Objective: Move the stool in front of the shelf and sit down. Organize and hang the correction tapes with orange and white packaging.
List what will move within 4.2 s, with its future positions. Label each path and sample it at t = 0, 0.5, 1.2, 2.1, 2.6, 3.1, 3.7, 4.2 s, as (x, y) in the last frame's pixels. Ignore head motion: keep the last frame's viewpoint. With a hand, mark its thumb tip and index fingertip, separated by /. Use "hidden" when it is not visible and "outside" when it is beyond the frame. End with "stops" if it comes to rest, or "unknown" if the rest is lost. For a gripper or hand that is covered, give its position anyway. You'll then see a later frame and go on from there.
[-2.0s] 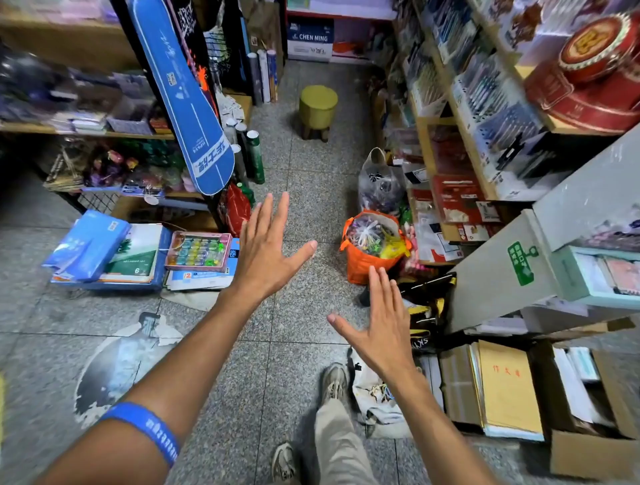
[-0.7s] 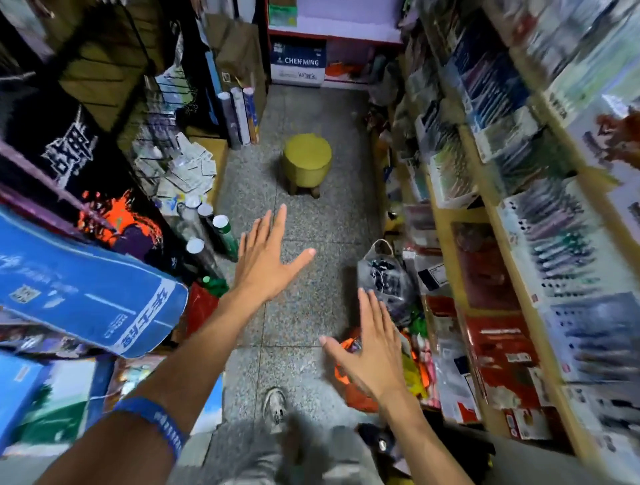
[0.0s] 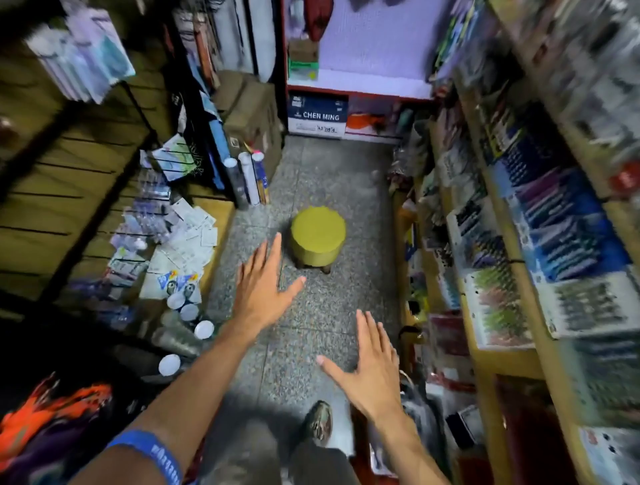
left hand: (303, 273)/(273, 229) (303, 174)/(279, 149) (278, 110)/(254, 109) (203, 144)/(173, 150) (191, 171)/(165, 180) (213, 216)/(195, 223) (217, 222)/(199, 228) (224, 216)/(205, 221)
right hand: (321, 356)/(364, 307) (322, 204)/(349, 184) (297, 115)/(304, 109) (249, 129)/(233, 124) (219, 148)/(204, 145) (234, 206)/(221, 200) (234, 218)/(221, 211) (242, 217)/(227, 205)

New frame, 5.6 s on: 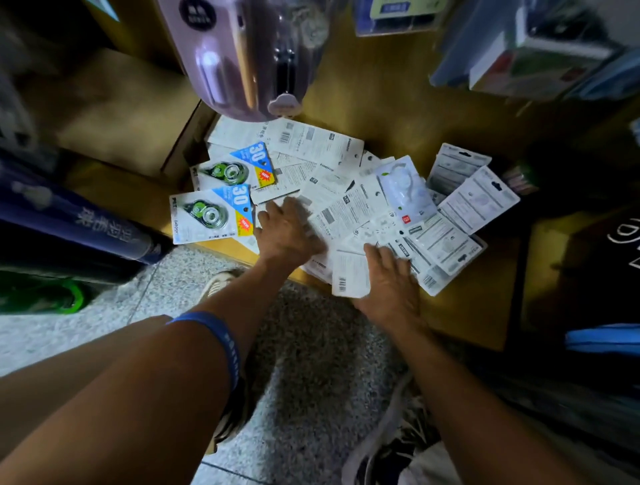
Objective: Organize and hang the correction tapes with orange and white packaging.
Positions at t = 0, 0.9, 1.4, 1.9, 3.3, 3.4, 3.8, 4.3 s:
orange correction tape pack: (350, 212) (357, 245) (432, 315) outside hidden hidden hidden hidden
orange correction tape pack: hidden (327, 217) (421, 341) hidden hidden hidden hidden hidden
white correction tape pack: (352, 270) (393, 255) (488, 318) hidden hidden hidden hidden hidden
left hand: (323, 246)/(289, 204) (341, 271)/(331, 256) (408, 474)/(401, 421) unknown
right hand: (353, 295)/(368, 245) (394, 267)/(394, 252) (415, 348)/(432, 303) outside unknown

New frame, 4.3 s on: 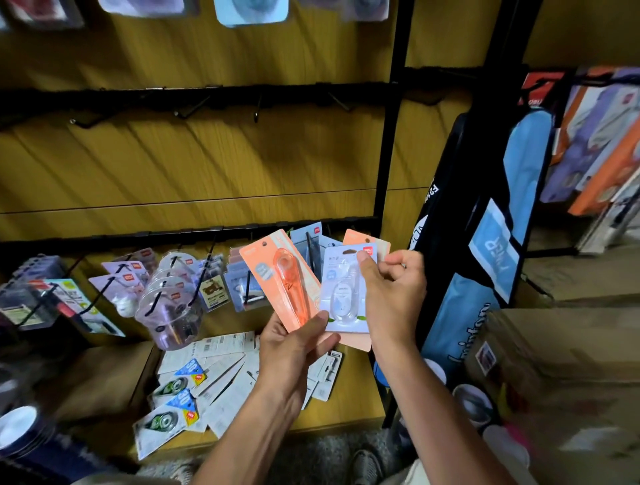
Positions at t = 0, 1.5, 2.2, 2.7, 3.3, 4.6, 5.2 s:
orange correction tape pack: (364, 280) (338, 219) (337, 196) (322, 178) (310, 171) (339, 152) (325, 135)
orange correction tape pack: (284, 279) (279, 213) (279, 188) (268, 166) (260, 160) (239, 196) (246, 178)
white correction tape pack: (348, 288) (406, 212) (429, 144) (386, 124) (377, 117) stops
left hand: (326, 317)/(316, 302) (315, 259)/(311, 246) (312, 237)/(306, 220) (298, 215)/(293, 200) (289, 209)/(284, 195) (261, 223)/(262, 219) (266, 209)/(268, 208)
right hand: (365, 253)/(382, 264) (397, 232)/(427, 210) (434, 173)/(446, 165) (389, 143)/(400, 147) (363, 155)/(367, 164) (341, 157)/(350, 172) (322, 150)/(336, 167)

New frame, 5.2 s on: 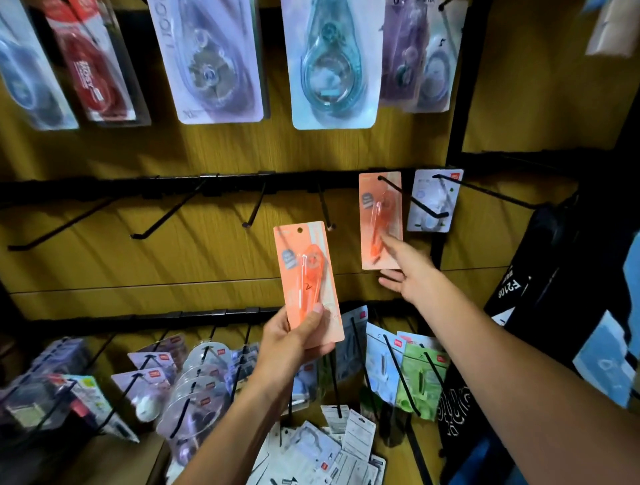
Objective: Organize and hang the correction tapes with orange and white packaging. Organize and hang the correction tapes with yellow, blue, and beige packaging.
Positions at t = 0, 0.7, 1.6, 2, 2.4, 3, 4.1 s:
orange correction tape pack: (308, 283) (394, 303) (417, 264) (388, 224) (378, 218) stops
left hand: (323, 311)/(320, 303) (359, 359)/(356, 337) (339, 367)/(320, 314) (327, 334)/(318, 290) (317, 337)/(311, 293) outside/(243, 421) outside
right hand: (377, 236)/(388, 250) (410, 318)/(404, 310) (429, 253)/(430, 274) (390, 222)/(394, 232) (387, 234)/(398, 248) outside/(389, 446) outside

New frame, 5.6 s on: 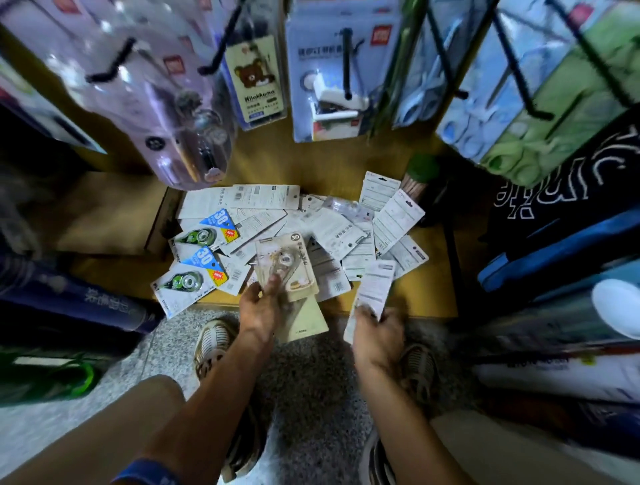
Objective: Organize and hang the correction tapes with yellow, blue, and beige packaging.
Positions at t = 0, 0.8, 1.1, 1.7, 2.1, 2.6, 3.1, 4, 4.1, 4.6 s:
blue correction tape pack: (370, 298) (364, 241) (414, 262) outside hidden hidden hidden hidden hidden hidden
beige cartoon correction tape pack: (286, 265) (297, 214) (306, 215) outside outside hidden hidden hidden hidden hidden
pale yellow correction tape pack: (302, 316) (312, 312) (327, 346) (326, 55) outside hidden hidden hidden hidden hidden
left hand: (277, 275)/(279, 283) (330, 274)/(327, 253) (375, 320)/(348, 268) (509, 192)/(447, 79) (555, 87)/(477, 71) unknown
right hand: (360, 305)/(368, 306) (351, 248)/(365, 233) (397, 284)/(397, 254) outside/(606, 145) outside unknown

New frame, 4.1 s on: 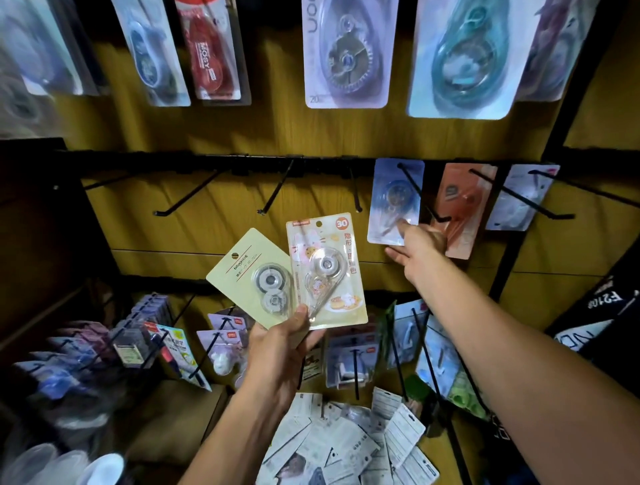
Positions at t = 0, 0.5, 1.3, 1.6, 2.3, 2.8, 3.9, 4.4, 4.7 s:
beige cartoon correction tape pack: (326, 271) (328, 287) (353, 264) (350, 238) (348, 205) (353, 202) stops
pale yellow correction tape pack: (257, 281) (256, 289) (264, 312) (268, 301) (263, 275) (282, 291) (294, 230) (301, 199) (299, 202)
left hand: (305, 311)/(294, 294) (304, 334)/(292, 314) (286, 345)/(274, 330) (282, 329)/(274, 318) (259, 294)/(261, 284) (265, 322)/(271, 308) (227, 330)/(215, 294) (226, 311)/(219, 281) (224, 353)/(221, 324)
right hand: (396, 220)/(407, 225) (366, 297)/(357, 300) (389, 303)/(384, 305) (382, 264)/(379, 265) (362, 225)/(366, 226) (289, 318)/(285, 310) (302, 254)/(301, 258) (306, 224)/(316, 218) (319, 255)/(326, 252)

